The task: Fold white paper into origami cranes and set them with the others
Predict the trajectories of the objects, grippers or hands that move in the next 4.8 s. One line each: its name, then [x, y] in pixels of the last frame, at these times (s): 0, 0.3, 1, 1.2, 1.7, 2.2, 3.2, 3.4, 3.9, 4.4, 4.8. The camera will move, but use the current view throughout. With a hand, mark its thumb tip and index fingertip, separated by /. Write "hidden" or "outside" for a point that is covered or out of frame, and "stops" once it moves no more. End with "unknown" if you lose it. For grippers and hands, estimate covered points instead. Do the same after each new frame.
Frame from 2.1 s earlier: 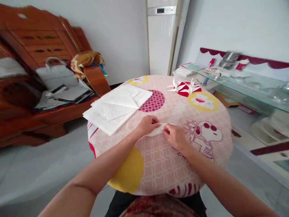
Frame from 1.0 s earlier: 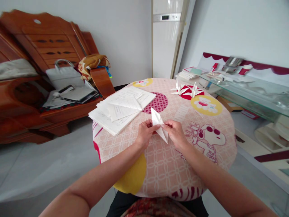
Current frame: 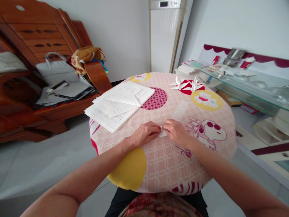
partly folded white paper crane: [163, 132] [162, 131] [161, 130] [162, 130] [162, 130] [161, 129] [161, 130] [160, 130] [163, 130] [160, 127] [162, 126]
left hand: [160, 134]/[163, 134] [159, 136]/[162, 135] [157, 131]/[158, 133] [158, 131]/[158, 133] [157, 131]/[157, 133] [157, 131]/[156, 133] [154, 131]/[157, 131] [150, 132]/[157, 130] [159, 129]/[162, 129] [158, 131]/[161, 126] [160, 128]/[165, 116]
right hand: [166, 129]/[165, 133] [163, 136]/[164, 139] [166, 132]/[167, 137] [166, 131]/[168, 136] [166, 131]/[167, 136] [163, 132]/[166, 134] [165, 133]/[166, 135] [165, 133]/[166, 134] [165, 131]/[163, 127] [163, 131]/[161, 129] [163, 129]/[164, 127]

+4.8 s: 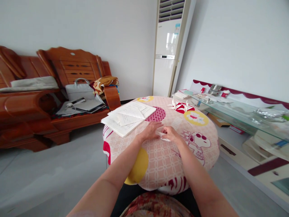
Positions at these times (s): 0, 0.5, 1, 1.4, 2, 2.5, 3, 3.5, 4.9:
partly folded white paper crane: [162, 134] [163, 125] [161, 127] [161, 127] [161, 127] [162, 125] [163, 125] [163, 125] [160, 120]
left hand: [159, 137]/[164, 127] [165, 124]/[162, 127] [162, 126]/[159, 129] [161, 127]/[159, 129] [162, 126]/[159, 126] [161, 126]/[158, 123] [162, 126]/[159, 122] [162, 126]/[159, 123] [160, 124]/[159, 127]
right hand: [162, 137]/[163, 135] [163, 126]/[165, 125] [163, 127]/[163, 129] [163, 127]/[162, 127] [163, 127]/[164, 128] [164, 125]/[164, 126] [164, 125]/[165, 126] [164, 125]/[165, 126] [163, 125]/[161, 127]

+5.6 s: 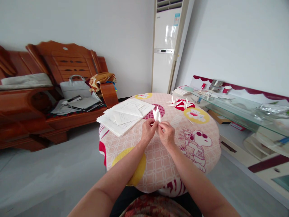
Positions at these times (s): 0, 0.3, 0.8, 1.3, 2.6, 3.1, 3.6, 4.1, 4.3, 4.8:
partly folded white paper crane: [157, 116] [161, 118] [160, 123] [159, 124] [159, 119] [159, 118] [160, 118] [160, 118] [161, 119] [162, 122]
left hand: [157, 121]/[157, 126] [160, 123]/[159, 125] [161, 124]/[157, 127] stops
right hand: [160, 125]/[157, 127] [162, 124]/[162, 123] [162, 125]/[160, 124] [161, 125]/[160, 125] [162, 124]/[160, 125] [163, 123]/[161, 124] [162, 123]/[161, 122] [162, 124]/[162, 122] [163, 124]/[162, 123] [164, 124]/[165, 122]

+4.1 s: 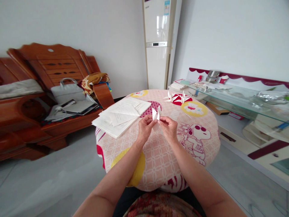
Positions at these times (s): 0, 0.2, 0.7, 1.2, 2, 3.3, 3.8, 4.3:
partly folded white paper crane: [156, 116] [157, 116] [159, 120] [158, 122] [158, 122] [158, 122] [157, 124] [156, 125]
left hand: [158, 120]/[155, 119] [159, 122]/[156, 119] [157, 122]/[157, 119] [155, 124]/[158, 121] [154, 124]/[158, 124] [159, 122]/[156, 119] stops
right hand: [159, 121]/[158, 119] [159, 121]/[158, 120] [160, 121]/[161, 119] [162, 123]/[161, 118] [162, 123]/[159, 122] [158, 122]/[159, 122] [160, 120]/[160, 125] [159, 121]/[160, 126]

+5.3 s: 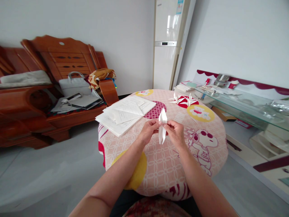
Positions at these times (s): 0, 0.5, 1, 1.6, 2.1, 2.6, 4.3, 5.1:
partly folded white paper crane: [163, 125] [161, 124] [163, 127] [168, 124] [172, 119] [172, 119] [165, 134] [162, 134]
left hand: [163, 122]/[162, 126] [163, 123]/[161, 125] [165, 127]/[165, 123] [166, 129]/[164, 127] [166, 127]/[164, 126] [161, 123]/[161, 123] [159, 136]/[162, 137] [160, 137]/[161, 139]
right hand: [163, 125]/[164, 128] [162, 125]/[163, 123] [164, 124]/[165, 129] [171, 120]/[171, 125] [172, 120]/[174, 123] [172, 121]/[174, 119] unknown

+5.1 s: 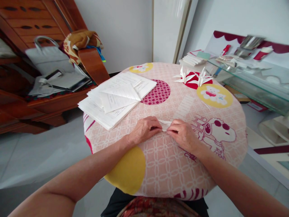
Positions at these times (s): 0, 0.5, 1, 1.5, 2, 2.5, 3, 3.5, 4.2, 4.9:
partly folded white paper crane: [165, 125] [164, 125] [164, 124] [164, 125] [164, 124] [165, 124] [164, 124] [161, 124] [169, 114] [169, 118]
left hand: [162, 129]/[162, 131] [160, 127]/[160, 131] [160, 126]/[158, 128] [159, 125]/[157, 127] [159, 124]/[157, 126] [160, 125]/[157, 127] [153, 126]/[157, 126] [153, 127]/[154, 130] [171, 114]/[168, 116] [170, 117]/[166, 122]
right hand: [169, 130]/[168, 136] [169, 128]/[170, 135] [170, 127]/[170, 131] [169, 126]/[170, 130] [168, 126]/[170, 130] [171, 128]/[169, 129] [176, 129]/[170, 129] [165, 125]/[164, 123] [175, 111]/[173, 115] [169, 117]/[171, 120]

